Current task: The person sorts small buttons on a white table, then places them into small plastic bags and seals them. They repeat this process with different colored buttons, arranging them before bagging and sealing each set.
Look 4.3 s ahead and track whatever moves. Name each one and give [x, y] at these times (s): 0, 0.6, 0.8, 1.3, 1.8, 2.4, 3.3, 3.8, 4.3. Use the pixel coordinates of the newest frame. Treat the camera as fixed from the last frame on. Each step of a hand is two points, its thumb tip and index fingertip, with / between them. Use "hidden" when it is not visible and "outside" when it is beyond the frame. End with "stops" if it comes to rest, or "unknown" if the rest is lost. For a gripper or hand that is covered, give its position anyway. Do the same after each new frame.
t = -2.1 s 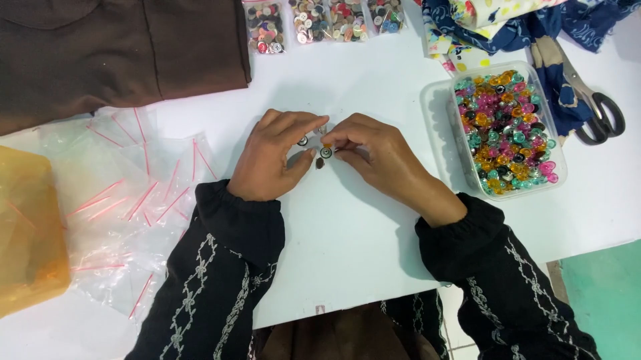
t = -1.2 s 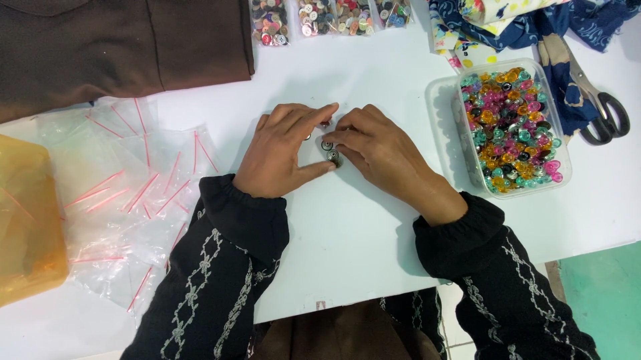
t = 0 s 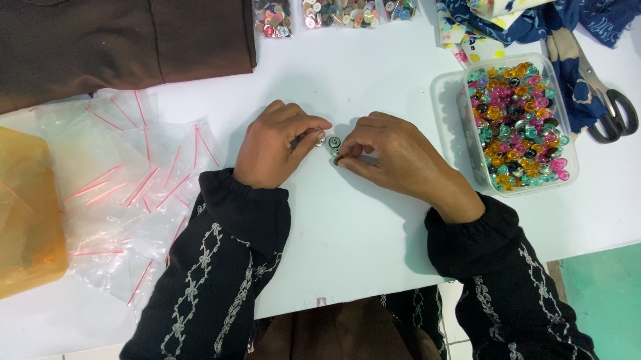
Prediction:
round metallic button: [338, 161] [327, 160] [323, 157] [323, 157] [322, 154] [324, 150] stops
amber translucent button: hidden hidden hidden hidden [329, 149] [337, 136] hidden hidden hidden
left hand: [320, 130]/[326, 128] [299, 143]/[302, 137] [311, 151]/[313, 144] [327, 162]/[328, 133] [322, 161]/[325, 132] [322, 157]/[325, 128] [488, 139]/[511, 120] [498, 89]/[493, 98] [500, 101]/[518, 93]
right hand: [344, 161]/[344, 156] [334, 156]/[339, 160] [332, 159]/[333, 163] [336, 160]/[334, 152] [330, 153]/[328, 147] [342, 141]/[335, 135] [550, 121]/[554, 116] [526, 107]/[528, 93] [535, 106]/[541, 102]

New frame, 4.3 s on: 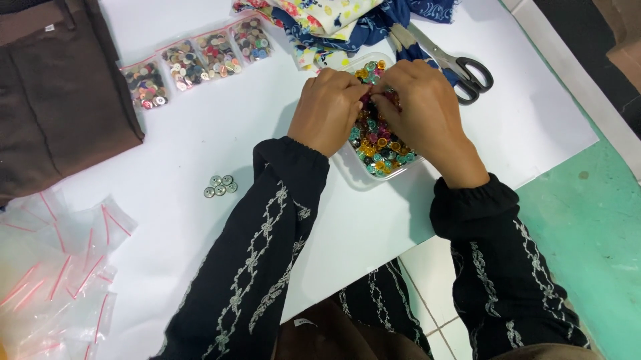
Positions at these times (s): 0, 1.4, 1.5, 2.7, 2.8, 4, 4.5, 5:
round metallic button: [220, 190] [196, 189] [197, 189] [188, 189] stops
round metallic button: [215, 181] [205, 183] [205, 183] [198, 183] stops
left hand: [356, 99]/[368, 88] [208, 190]/[202, 175] [206, 188]/[204, 176] [202, 185]/[198, 173] [201, 185]/[198, 172] [201, 186]/[196, 170] [201, 189]/[190, 167] [197, 187]/[189, 167]
right hand: [379, 96]/[378, 92] [223, 170]/[215, 163] [225, 165]/[219, 161] [228, 180]/[213, 161] [228, 181]/[215, 163] [220, 156]/[218, 154] [208, 181]/[203, 179] [213, 181]/[208, 177]

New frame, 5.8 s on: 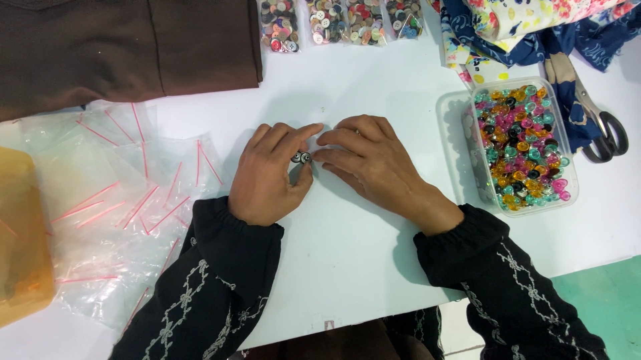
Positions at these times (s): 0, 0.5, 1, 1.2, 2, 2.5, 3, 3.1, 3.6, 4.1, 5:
round metallic button: [296, 157] [296, 157] [296, 157] [296, 157] [321, 157] [324, 152] stops
round metallic button: [330, 148] [330, 148] [330, 148] [330, 148] [330, 148] [351, 138] stops
round metallic button: [306, 157] [311, 155] [321, 147] [325, 143] [340, 132] [340, 132] [335, 140] stops
round metallic button: [318, 153] [318, 153] [318, 153] [318, 153] [318, 153] [343, 144] [344, 148] [344, 149] [343, 150] stops
left hand: [305, 163]/[320, 131] [308, 156]/[321, 130] [299, 157]/[316, 118] [294, 164]/[313, 128] [322, 163]/[333, 138] [320, 160]/[331, 137] [328, 173]/[346, 150] [326, 170]/[343, 148] [326, 167]/[336, 150] [325, 167]/[334, 146] [324, 166]/[329, 151]
right hand: [324, 160]/[320, 156] [348, 141]/[345, 134] [333, 163]/[319, 156] [342, 151]/[332, 144] [366, 151]/[353, 123] [363, 152]/[349, 125] [353, 156]/[333, 127] [353, 157]/[333, 129] [362, 148]/[350, 129] [356, 155]/[348, 147] [363, 137]/[357, 131]

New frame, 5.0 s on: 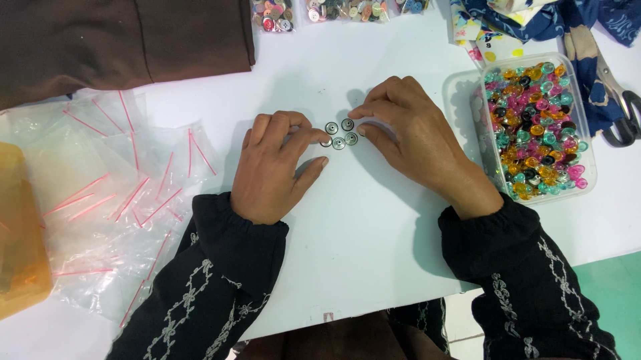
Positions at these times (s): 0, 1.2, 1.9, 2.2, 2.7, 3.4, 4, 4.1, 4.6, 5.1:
left hand: [321, 156]/[325, 139] [323, 157]/[339, 145] [328, 160]/[331, 146] [321, 153]/[320, 137] [322, 153]/[319, 130] [322, 155]/[317, 128] [322, 154]/[318, 141] [322, 154]/[318, 142] [328, 159]/[331, 154] [326, 159]/[320, 150]
right hand: [362, 124]/[355, 118] [350, 142]/[342, 121] [351, 140]/[342, 125] [364, 139]/[356, 124] [342, 152]/[335, 115] [331, 148]/[325, 121] [339, 148]/[337, 132] [337, 149]/[335, 135] [350, 145]/[348, 133] [327, 157]/[320, 115]

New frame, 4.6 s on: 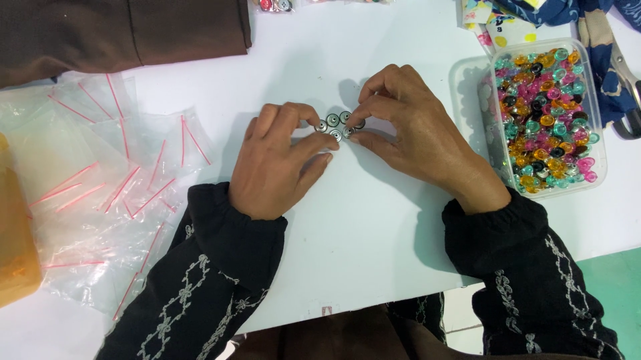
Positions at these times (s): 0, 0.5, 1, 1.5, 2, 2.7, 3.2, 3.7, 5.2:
round metallic button: [322, 126] [313, 133] [303, 141] [292, 149] [292, 149] hidden hidden hidden hidden
round metallic button: [349, 130] [339, 133] [339, 136] [339, 139] [339, 139] [339, 139] hidden hidden hidden
small clear zip bag: hidden hidden hidden [122, 205] [91, 199] [121, 183] [285, 154] [300, 164] [294, 164]
left hand: [327, 150]/[331, 144] [326, 150]/[319, 139] [320, 165]/[312, 135] [73, 184]/[47, 149] [89, 181]/[74, 146] [112, 200]/[58, 169] [273, 149]/[278, 149] [299, 149]/[305, 149] [315, 169]/[307, 126]
right hand: [351, 135]/[348, 122] [326, 148]/[319, 102] [330, 140]/[326, 98] [157, 193]/[118, 177] [102, 178]/[98, 176] [146, 170]/[144, 162] [309, 158]/[302, 124] [318, 151]/[311, 118] [307, 184]/[306, 179]

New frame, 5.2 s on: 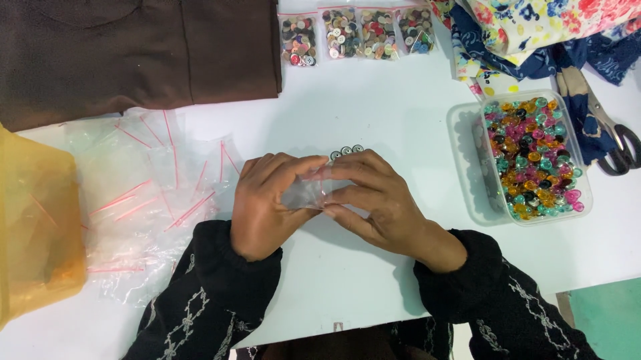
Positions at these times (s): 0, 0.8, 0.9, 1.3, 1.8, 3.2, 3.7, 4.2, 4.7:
small clear zip bag: [312, 190] [305, 183] [303, 182] [299, 167] [306, 169] [295, 160] [303, 167] [315, 187] [308, 174]
left hand: [329, 195]/[325, 159] [327, 185]/[318, 162] [322, 183]/[313, 158] [317, 182]/[298, 143] [321, 186]/[308, 147] [303, 175]/[299, 139] [318, 185]/[307, 143] [339, 208]/[330, 163] [320, 189]/[317, 152]
right hand: [323, 206]/[322, 203] [319, 210]/[308, 184] [327, 204]/[312, 180] [349, 178]/[328, 161] [349, 165]/[339, 162] [350, 181]/[324, 168] [342, 177]/[334, 178] [338, 181]/[335, 186] [355, 169]/[345, 154]

